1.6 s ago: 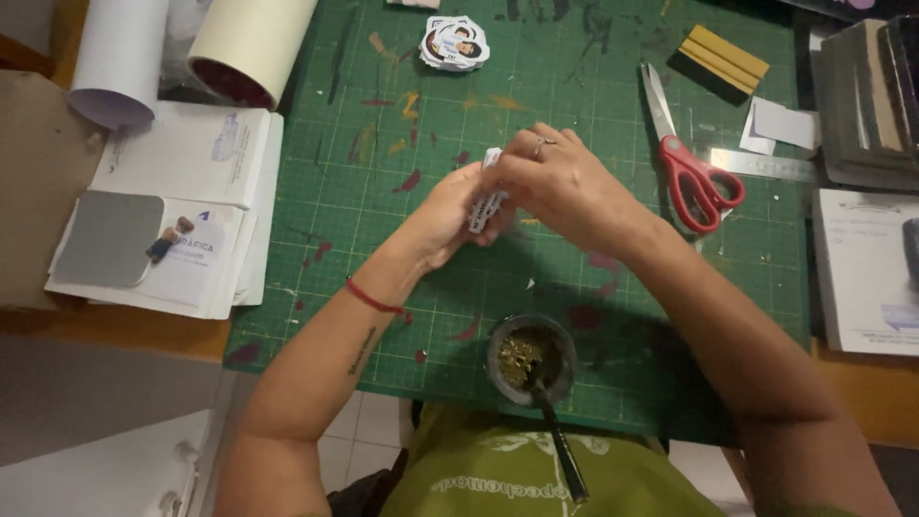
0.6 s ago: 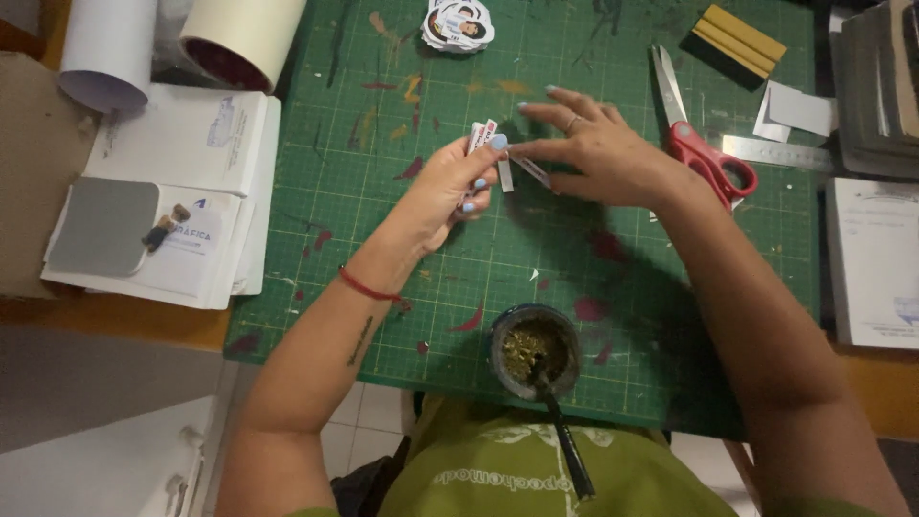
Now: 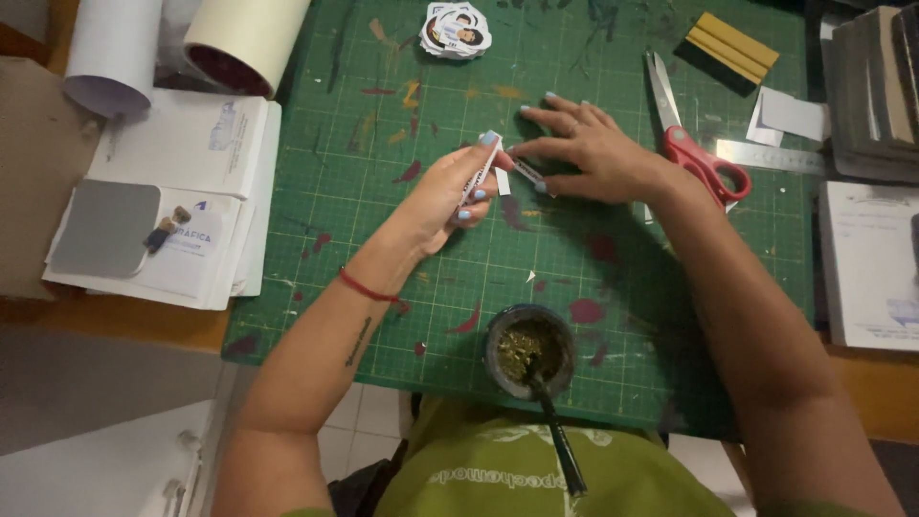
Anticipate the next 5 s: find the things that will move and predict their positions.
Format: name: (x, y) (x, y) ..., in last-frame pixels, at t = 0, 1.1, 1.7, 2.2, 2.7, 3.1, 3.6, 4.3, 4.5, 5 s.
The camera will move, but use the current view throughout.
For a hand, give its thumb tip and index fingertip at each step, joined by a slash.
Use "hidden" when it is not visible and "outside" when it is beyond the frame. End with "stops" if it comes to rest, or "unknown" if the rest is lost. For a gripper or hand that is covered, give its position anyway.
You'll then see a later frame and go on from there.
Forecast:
white paper label strip: (528, 172) (546, 186) (544, 187) (539, 184) (544, 183) (543, 181) (551, 185) (541, 185) (541, 182) (565, 145)
right hand: (546, 186)/(508, 150) (568, 203)/(533, 180) (566, 197)/(533, 179) (555, 200)/(556, 184) (557, 190)/(566, 178) (559, 184)/(570, 185) (576, 191)/(598, 180) (567, 207)/(530, 148) (564, 205)/(525, 147) (559, 166)/(551, 151)

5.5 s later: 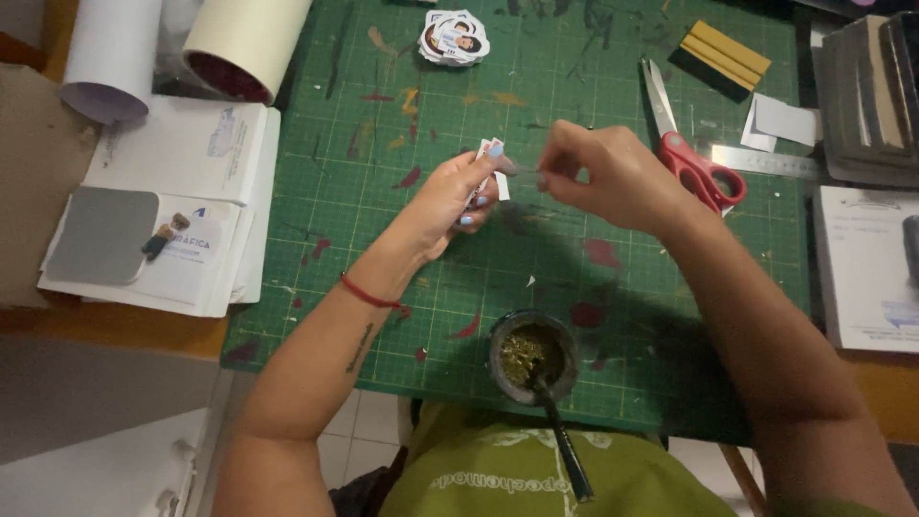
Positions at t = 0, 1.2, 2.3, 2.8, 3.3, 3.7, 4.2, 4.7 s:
bundle of paper label strips: (481, 175) (468, 162) (447, 147) (457, 155) (462, 160) stops
white paper label strip: (503, 184) (500, 178) (513, 154) (511, 144) (510, 149) (505, 140) (520, 148) (524, 139)
left hand: (498, 146)/(510, 167) (489, 137)/(497, 157) (457, 116)/(476, 137) (470, 126)/(484, 153) (477, 129)/(491, 156) stops
right hand: (549, 185)/(546, 177) (507, 209)/(493, 151) (519, 163)/(552, 132) (520, 140)/(529, 130) (522, 149)/(523, 133) (523, 135)/(528, 141) (538, 147)/(487, 137) (542, 156)/(501, 134)

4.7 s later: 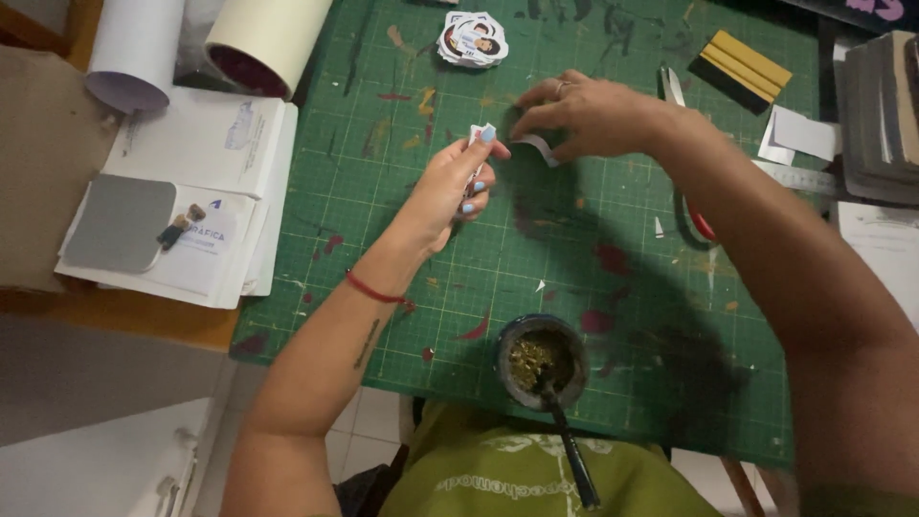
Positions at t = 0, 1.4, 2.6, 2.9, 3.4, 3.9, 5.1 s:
bundle of paper label strips: (475, 164) (482, 161) (495, 202) (495, 209) (510, 197) (513, 199) (536, 197)
white paper label strip: (537, 142) (523, 166) (513, 199) (504, 205) hidden hidden hidden
left hand: (491, 134)/(502, 160) (523, 166)/(515, 160) (512, 148)/(534, 189) (514, 151)/(533, 199) (551, 226)/(551, 206) (521, 228)/(525, 157) (531, 213)/(536, 180)
right hand: (555, 160)/(514, 137) (531, 199)/(511, 105) (534, 175)/(520, 168) (526, 185)/(524, 175) (523, 199)/(523, 177) (526, 207)/(522, 169) (560, 211)/(563, 193)

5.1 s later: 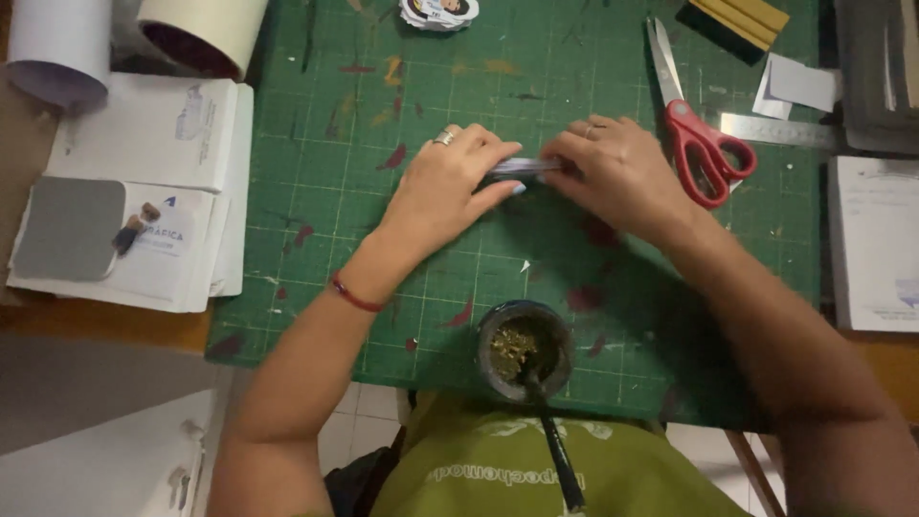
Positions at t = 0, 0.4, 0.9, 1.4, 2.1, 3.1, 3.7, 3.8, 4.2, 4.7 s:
blue mate cup with straw: (523, 350) (523, 350) (523, 350) (523, 350) (523, 350) (583, 393) (587, 405) (585, 410) (581, 415) (586, 352)
left hand: (515, 186)/(519, 149) (504, 174)/(513, 163) (510, 185)/(514, 161) (496, 159)/(514, 153) (487, 160)/(509, 152) (500, 167)/(512, 148) (500, 169)/(514, 147) stops
right hand: (546, 182)/(548, 161) (552, 191)/(540, 141) (536, 174)/(529, 163) (520, 212)/(558, 142) (606, 249)/(551, 211) (608, 444)/(549, 329) (611, 455)/(555, 340) (613, 463)/(550, 348) (607, 471)/(549, 359) (595, 416)/(567, 289)

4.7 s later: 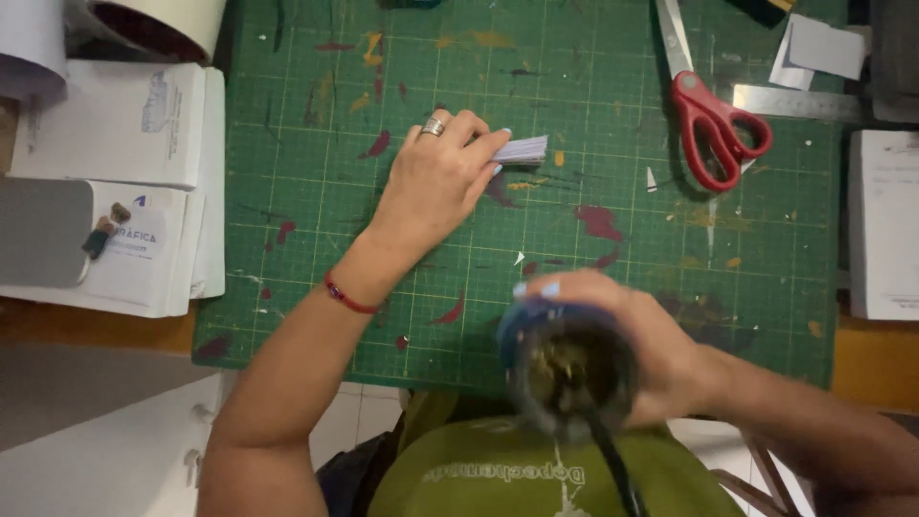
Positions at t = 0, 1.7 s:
bundle of paper label strips: (513, 151) (487, 94)
left hand: (490, 164)/(502, 135) (460, 109)/(467, 92)

